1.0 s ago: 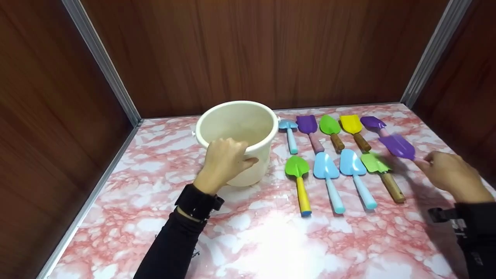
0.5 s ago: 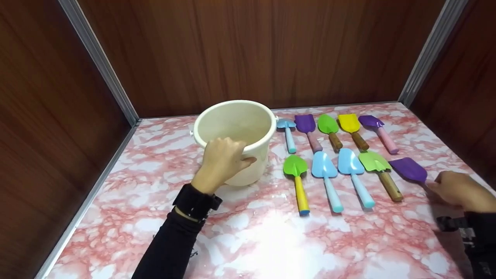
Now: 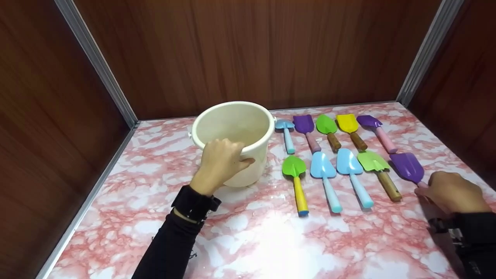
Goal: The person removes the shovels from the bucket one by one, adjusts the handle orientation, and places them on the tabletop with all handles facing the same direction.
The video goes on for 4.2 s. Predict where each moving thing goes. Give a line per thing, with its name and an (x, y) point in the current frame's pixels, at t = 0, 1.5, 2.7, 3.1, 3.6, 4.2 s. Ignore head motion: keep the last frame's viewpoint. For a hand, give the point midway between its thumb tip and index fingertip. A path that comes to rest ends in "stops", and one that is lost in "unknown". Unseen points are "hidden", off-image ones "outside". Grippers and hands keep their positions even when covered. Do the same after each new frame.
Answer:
right hand: (431, 190) (424, 189) (363, 121) (321, 124) (312, 134) unknown

